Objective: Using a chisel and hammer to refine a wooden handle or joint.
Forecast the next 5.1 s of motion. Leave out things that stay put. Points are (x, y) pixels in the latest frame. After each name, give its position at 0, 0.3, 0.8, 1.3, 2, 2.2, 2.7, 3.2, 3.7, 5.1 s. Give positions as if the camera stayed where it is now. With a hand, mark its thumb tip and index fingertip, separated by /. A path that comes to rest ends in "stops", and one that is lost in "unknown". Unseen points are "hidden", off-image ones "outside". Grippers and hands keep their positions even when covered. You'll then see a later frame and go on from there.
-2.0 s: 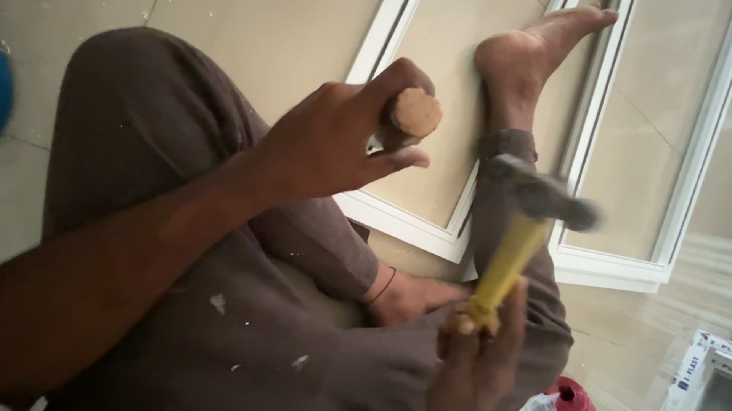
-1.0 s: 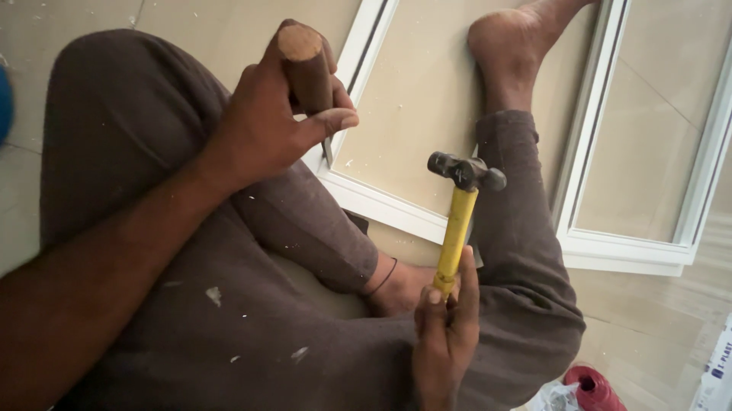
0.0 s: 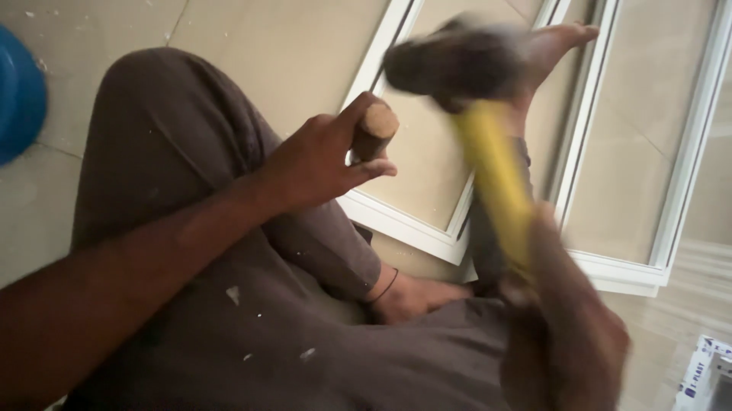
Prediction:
chisel with wooden handle: (369, 139) (367, 137) (356, 130) (348, 124) (349, 120) (359, 133) (397, 161) (431, 187) (429, 200) (425, 133)
yellow-handled ball-peen hammer: (506, 205) (474, 207) (452, 261) (457, 245) (464, 240) (537, 254) (489, 282) (503, 289) (478, 273) (528, 314)
left hand: (392, 171)/(379, 102) (395, 170)/(378, 114) (388, 159)/(373, 103) (383, 148)/(363, 110) (383, 147)/(363, 102) (388, 161)/(373, 113) (410, 181)/(409, 141) (486, 238)/(498, 228) (471, 222)/(482, 205) (455, 141)/(446, 125)
right hand: (498, 276)/(520, 199) (508, 277)/(540, 218) (442, 303)/(468, 266) (453, 290)/(476, 243) (460, 286)/(484, 238) (517, 299)/(567, 255) (476, 319)/(503, 283) (483, 303)/(518, 284) (467, 280)/(493, 255) (520, 56)/(611, 25)

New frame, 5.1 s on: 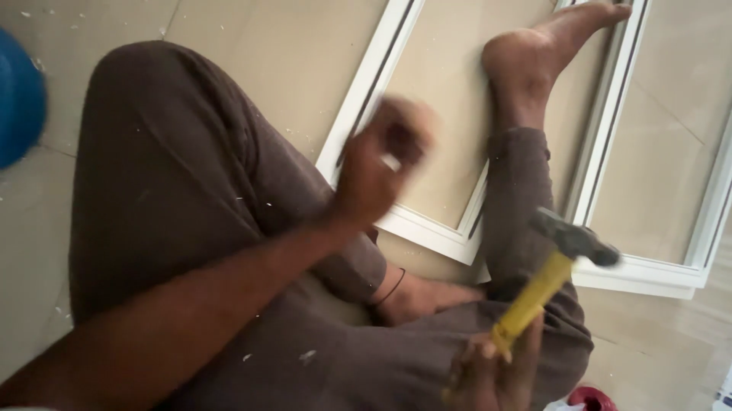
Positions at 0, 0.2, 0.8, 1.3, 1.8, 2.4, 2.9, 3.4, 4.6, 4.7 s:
chisel with wooden handle: (397, 139) (302, 107) (369, 130) (430, 198) (429, 179) (319, 105) (412, 200) (422, 177) (297, 216) (308, 200)
yellow-handled ball-peen hammer: (520, 314) (472, 284) (406, 239) (411, 231) stops
left hand: (427, 146)/(417, 129) (329, 92)/(306, 73) (400, 153)/(394, 123) (395, 141)/(404, 99) (384, 146)/(364, 45) (359, 95)/(336, 113) (456, 207)/(422, 190) (488, 295)/(517, 250) (483, 360)/(502, 350) (482, 376)/(507, 371)
right hand: (505, 46)/(598, 8) (506, 41)/(598, 4) (388, 221)/(405, 175) (362, 194)/(364, 180) (369, 187)/(373, 174) (327, 173)/(333, 166) (347, 192)/(351, 164) (389, 161)/(394, 153) (327, 195)/(327, 180) (327, 199)/(324, 182)

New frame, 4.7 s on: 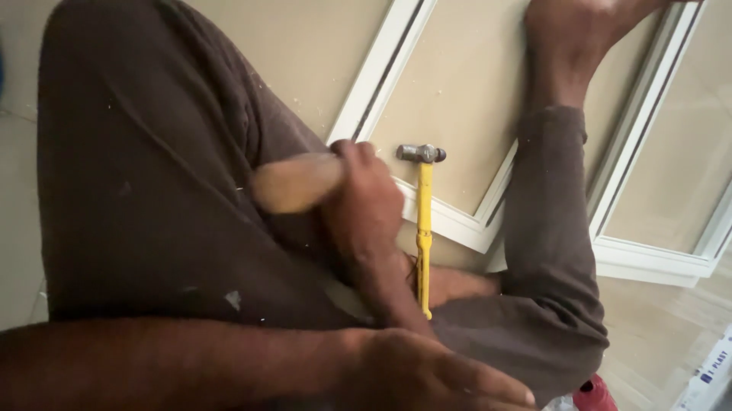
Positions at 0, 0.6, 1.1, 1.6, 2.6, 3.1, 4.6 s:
chisel with wooden handle: (318, 177) (380, 232) (375, 224) (374, 227) (516, 167) (498, 131) (424, 70)
left hand: (507, 403)/(539, 408) (443, 353)/(437, 323) (437, 348)/(417, 334) (424, 349)/(409, 335) (424, 57)/(428, 49) (527, 154)/(515, 112) (483, 48)/(456, 27)
right hand: (340, 177)/(338, 158) (375, 215)/(364, 187) (370, 211)/(358, 181) (372, 208)/(360, 182) (438, 177)/(440, 165) (408, 152)/(406, 153) (382, 131)/(368, 128)

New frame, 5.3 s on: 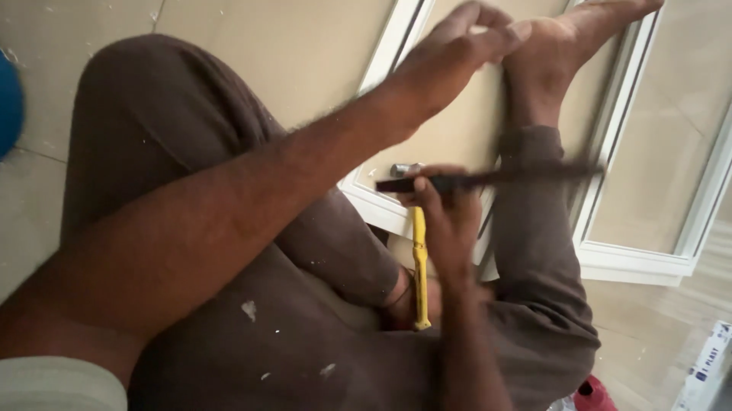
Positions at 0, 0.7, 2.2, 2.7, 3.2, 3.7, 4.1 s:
chisel with wooden handle: (486, 178) (454, 215) (401, 248) (413, 238) (400, 232) (415, 224) (386, 250)
left hand: (517, 31)/(511, 33) (498, 42)/(488, 42) (462, 13)/(443, 21) (454, 15)/(435, 23) (450, 20)/(432, 32) (447, 16)/(431, 31) (450, 18)/(439, 22)
right hand: (416, 182)/(417, 176) (407, 191)/(412, 186) (370, 221)/(358, 205) (371, 211)/(360, 198) (364, 211)/(356, 196) (372, 209)/(364, 197) (369, 222)/(356, 201)

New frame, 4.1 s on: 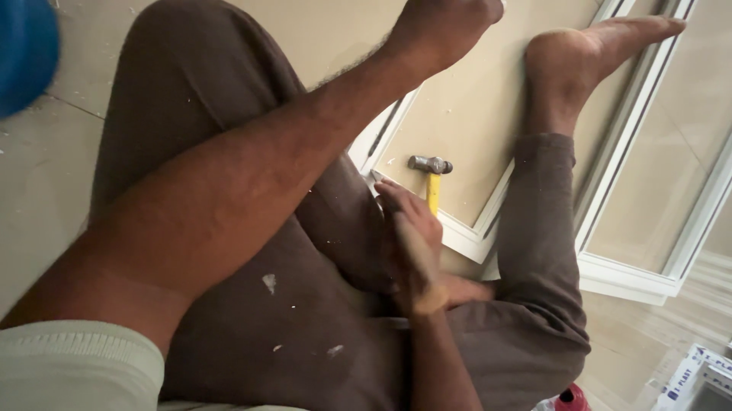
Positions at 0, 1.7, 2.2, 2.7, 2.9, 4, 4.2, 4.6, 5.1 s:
chisel with wooden handle: (406, 240) (462, 244) (405, 249) (395, 250) (410, 233) (596, 401) (594, 372) (447, 222) (429, 70)
right hand: (391, 211)/(380, 188) (413, 189)/(411, 178) (387, 210)/(383, 188) (379, 215)/(377, 188) (379, 196)/(376, 178) (558, 338)/(571, 326) (550, 327)/(563, 314) (636, 53)/(684, 54) (442, 204)/(473, 183)

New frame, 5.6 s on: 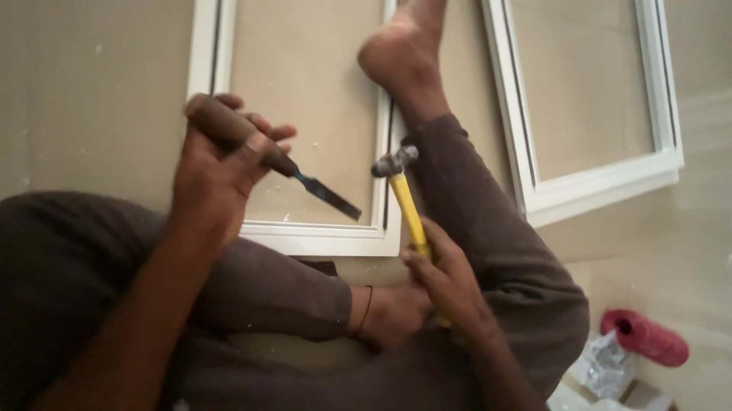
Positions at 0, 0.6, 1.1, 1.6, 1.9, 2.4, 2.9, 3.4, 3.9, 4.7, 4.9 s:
chisel with wooden handle: (277, 160) (338, 196) (339, 199) (343, 205) (344, 207) (346, 211) (340, 213) (333, 216) (334, 210) (393, 168) (395, 170)
yellow-handled ball-peen hammer: (416, 232) (460, 252) (455, 244) (449, 242) (447, 239) (439, 207) (350, 234) (404, 252) (458, 243) (475, 291) (479, 286)
left hand: (257, 140)/(229, 103) (333, 193)/(312, 156) (335, 196)/(314, 161) (343, 203)/(320, 166) (342, 212)/(327, 174) (346, 222)/(330, 186) (330, 222)/(315, 193) (343, 229)/(339, 214) (334, 210)/(311, 184) (422, 167)/(412, 150) (425, 179)/(409, 167)
right hand: (404, 265)/(414, 214) (461, 257)/(455, 231) (460, 251)/(454, 226) (457, 247)/(455, 224) (455, 249)/(455, 221) (479, 241)/(464, 190) (416, 280)/(373, 217) (427, 318)/(372, 227) (477, 279)/(449, 222) (481, 306)/(492, 269) (478, 303)/(493, 264)

